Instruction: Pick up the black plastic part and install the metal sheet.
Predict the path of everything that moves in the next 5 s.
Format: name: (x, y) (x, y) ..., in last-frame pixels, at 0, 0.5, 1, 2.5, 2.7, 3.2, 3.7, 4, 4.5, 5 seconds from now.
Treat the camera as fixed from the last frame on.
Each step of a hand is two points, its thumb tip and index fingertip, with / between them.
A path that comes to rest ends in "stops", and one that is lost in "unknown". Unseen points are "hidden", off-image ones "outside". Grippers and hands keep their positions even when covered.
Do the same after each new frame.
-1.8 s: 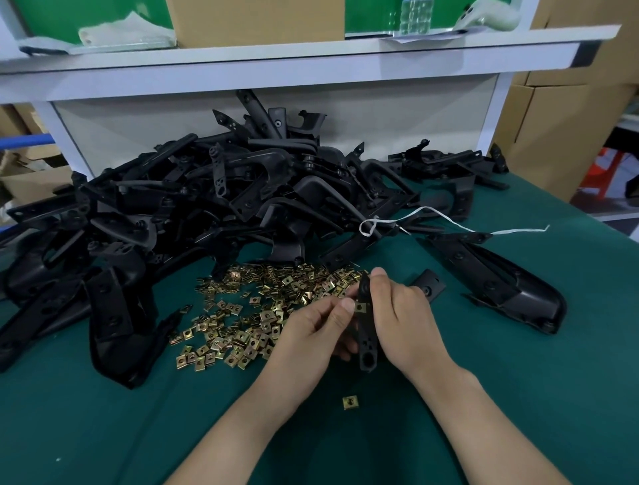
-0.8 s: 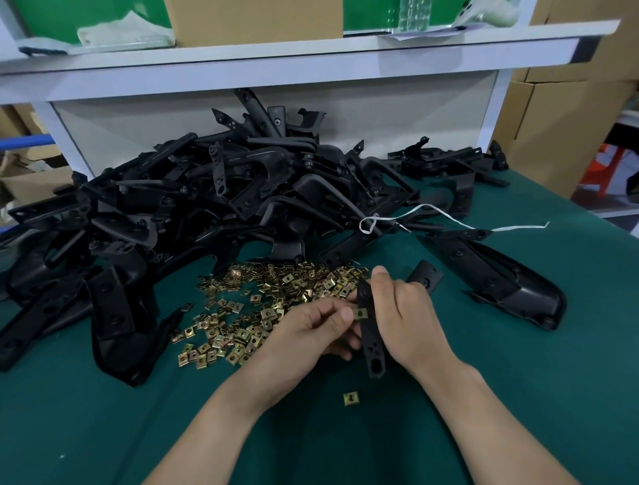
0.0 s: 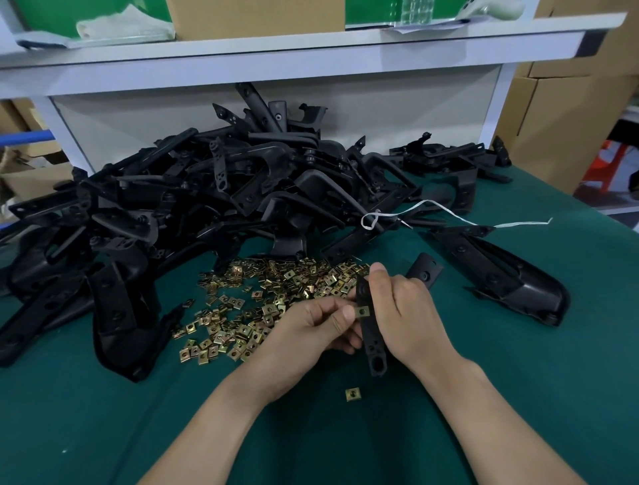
black plastic bracket: (373, 329) (372, 329) (369, 330) (369, 329) (366, 329) (366, 322) (369, 317) stops
brass metal clip: (362, 312) (364, 313) (363, 313) (364, 311) (362, 311) (362, 305) (365, 298) stops
left hand: (354, 307)/(368, 325) (357, 309)/(369, 327) (353, 311)/(360, 328) (354, 308)/(366, 322) (353, 308)/(365, 321) (354, 299)/(371, 308) (308, 302)/(281, 278) (305, 303)/(296, 291) (286, 278)/(278, 298) (301, 286)/(283, 288)
right hand: (376, 267)/(388, 315) (373, 267)/(377, 315) (369, 267)/(383, 315) (375, 267)/(379, 313) (376, 268)/(381, 316) (375, 265)/(381, 306) (385, 259)/(362, 296) (384, 258)/(361, 297) (384, 258)/(359, 297) (383, 258)/(353, 295)

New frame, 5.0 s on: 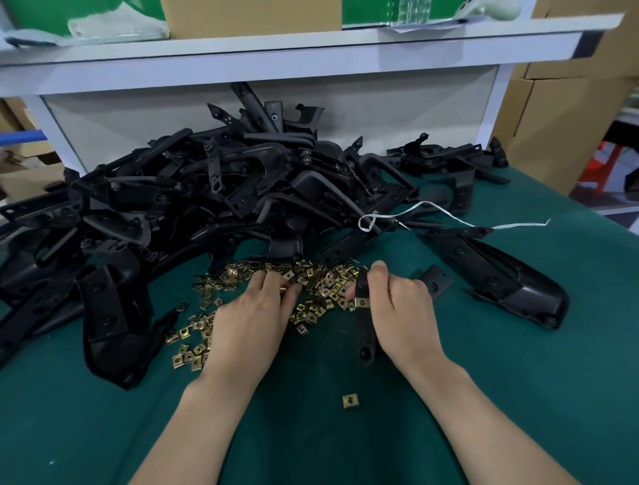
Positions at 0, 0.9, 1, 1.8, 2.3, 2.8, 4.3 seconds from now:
black plastic bracket: (366, 320) (368, 319) (368, 319) (368, 319) (373, 314) (380, 307) (381, 307)
brass metal clip: (361, 302) (364, 301) (364, 301) (364, 301) (370, 296) (378, 290) (378, 289)
left hand: (297, 289)/(279, 291) (291, 282)/(280, 290) (295, 281)/(284, 286) (289, 293)/(289, 278) (323, 292)/(329, 283) (352, 316)/(364, 299) (358, 315)/(364, 334)
right hand: (380, 260)/(350, 298) (385, 258)/(350, 297) (385, 258)/(351, 296) (384, 259)/(354, 297) (390, 257)/(367, 300) (402, 253)/(375, 291) (401, 253)/(377, 291)

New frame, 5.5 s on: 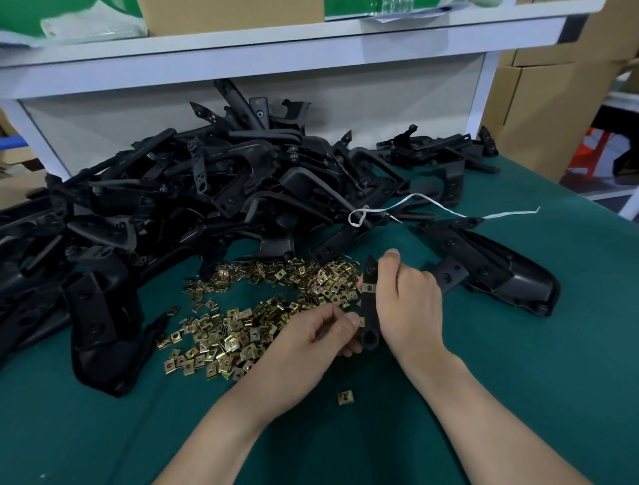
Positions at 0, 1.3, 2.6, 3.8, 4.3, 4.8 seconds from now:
black plastic bracket: (371, 305) (370, 310) (368, 314) (365, 315) (365, 316) (369, 309)
brass metal clip: (368, 288) (366, 292) (363, 296) (360, 297) (360, 298) (364, 291)
brass metal clip: (358, 322) (362, 329) (363, 333) (365, 334) (366, 335) (369, 328)
left hand: (354, 317)/(360, 339) (354, 321)/(368, 343) (359, 324)/(363, 353) (361, 326)/(363, 352) (361, 328)/(362, 350) (355, 324)/(368, 343)
right hand: (389, 253)/(387, 296) (386, 249)/(370, 292) (380, 253)/(388, 299) (377, 258)/(380, 298) (377, 257)/(376, 299) (379, 246)/(387, 295)

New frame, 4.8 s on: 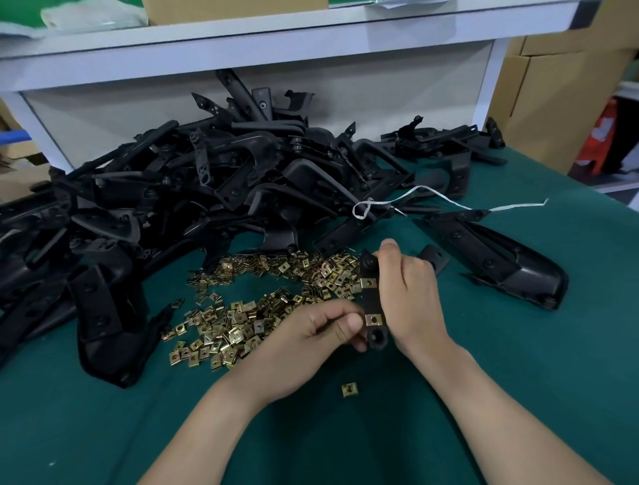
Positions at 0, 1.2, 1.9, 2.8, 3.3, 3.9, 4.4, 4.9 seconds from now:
black plastic bracket: (373, 301) (371, 306) (364, 309) (360, 316) (367, 290) (376, 261) (362, 303) (351, 322)
brass metal clip: (368, 283) (365, 289) (358, 292) (356, 297) (364, 260) (374, 218) (339, 254) (320, 281)
brass metal clip: (373, 320) (372, 325) hidden (359, 336) (380, 285) (404, 226) (367, 250) (349, 271)
left hand: (360, 316)/(373, 335) (365, 324)/(367, 337) (368, 321)/(358, 343) (343, 292)/(356, 312) (338, 282)/(346, 259) (327, 281)/(322, 284) (274, 254)/(302, 254) (314, 279)/(325, 271)
right hand: (384, 238)/(392, 287) (379, 244)/(395, 290) (370, 248)/(387, 295) (365, 251)/(378, 306) unknown

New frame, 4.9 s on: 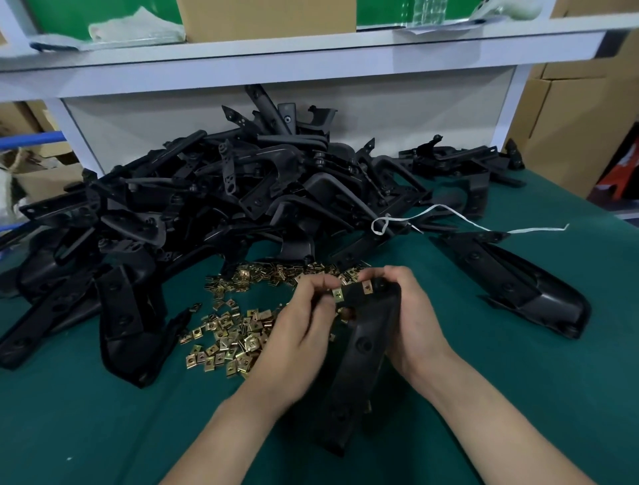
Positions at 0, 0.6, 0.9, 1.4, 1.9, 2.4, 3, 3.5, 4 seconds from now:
black plastic bracket: (367, 338) (373, 336) (375, 338) (356, 324) (340, 327) (338, 329) stops
brass metal clip: (338, 295) (344, 292) (343, 294) (338, 285) (325, 281) (325, 284) stops
brass metal clip: (367, 287) (373, 285) (373, 283) (367, 278) (356, 277) (356, 281) (354, 288) stops
left hand: (333, 292)/(344, 285) (346, 307)/(344, 277) (344, 311)/(339, 282) (339, 294)/(335, 272) (321, 302)/(323, 268) (339, 311)/(329, 267) (330, 308)/(327, 279) (336, 308)/(328, 283) (330, 304)/(328, 282)
right hand: (380, 263)/(357, 280) (387, 260)/(362, 278) (383, 264)/(361, 278) (397, 254)/(359, 272) (354, 302)/(350, 264) (356, 303)/(353, 275) (356, 310)/(347, 284) stops

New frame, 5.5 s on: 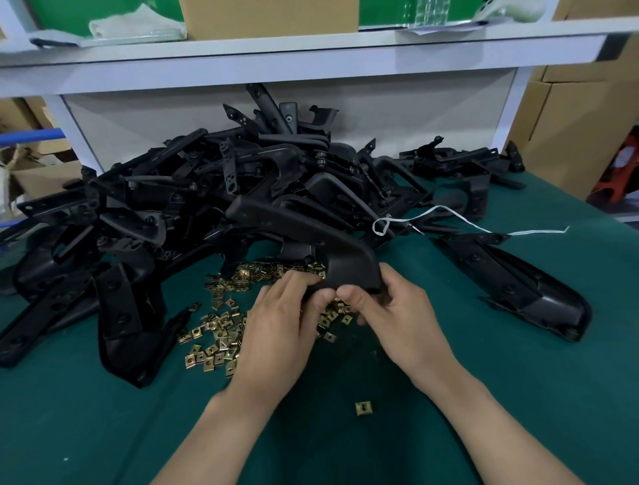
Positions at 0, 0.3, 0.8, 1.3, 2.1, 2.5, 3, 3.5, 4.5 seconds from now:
black plastic bracket: (324, 243) (329, 231) (326, 239) (325, 239) (324, 237) (319, 240) (321, 241) (317, 241) (311, 242)
left hand: (327, 289)/(321, 284) (325, 280)/(322, 261) (313, 273)/(325, 262) (302, 269)/(321, 256) (314, 274)/(326, 257) (319, 279)/(326, 263) (321, 282)/(331, 264) (321, 286)/(336, 270) (313, 283)/(322, 263)
right hand: (340, 286)/(346, 275) (348, 274)/(343, 275) (355, 275)/(341, 278) (360, 275)/(344, 279) (359, 273)/(342, 271) (354, 273)/(335, 271) (350, 277)/(336, 278) (350, 278)/(339, 280) (358, 266)/(338, 277)

